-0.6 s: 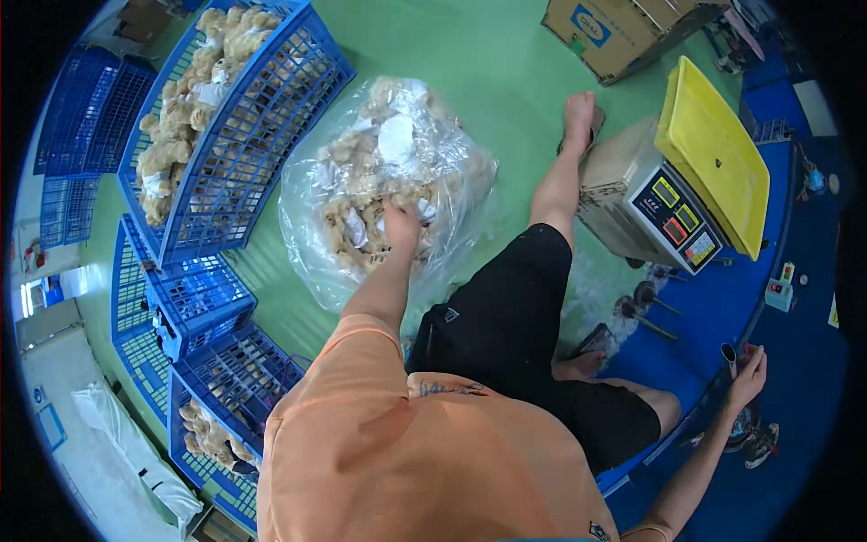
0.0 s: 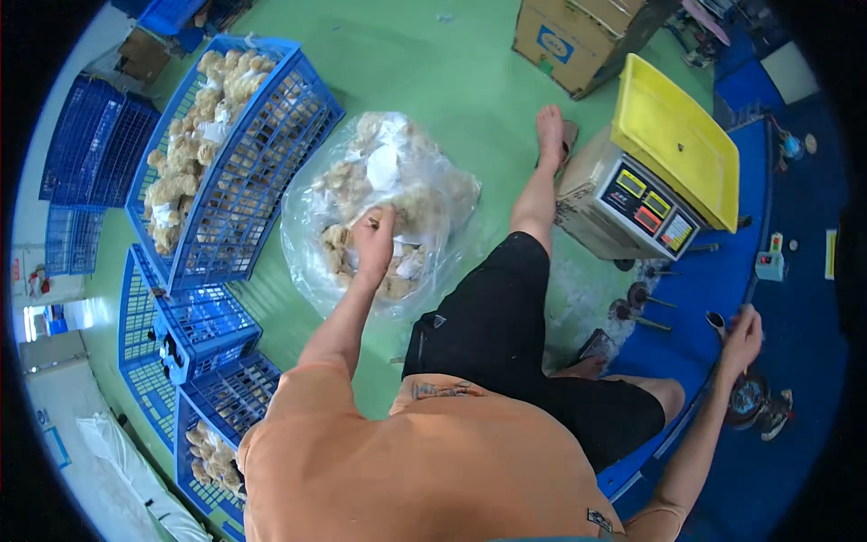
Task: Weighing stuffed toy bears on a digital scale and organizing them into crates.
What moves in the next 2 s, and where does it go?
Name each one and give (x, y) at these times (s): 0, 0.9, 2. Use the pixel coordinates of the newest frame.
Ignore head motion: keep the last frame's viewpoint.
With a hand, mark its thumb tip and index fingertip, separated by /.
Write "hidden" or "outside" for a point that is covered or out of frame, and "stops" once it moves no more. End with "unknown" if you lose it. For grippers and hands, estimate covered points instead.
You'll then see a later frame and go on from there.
tan teddy bear skin with white shirt: (410, 217) (625, 330) (645, 305)
left hand: (392, 215)/(394, 219) (630, 300)/(630, 299) (668, 287)/(664, 284)
right hand: (749, 311)/(738, 312) (645, 310)/(659, 285) (650, 308)/(657, 311)

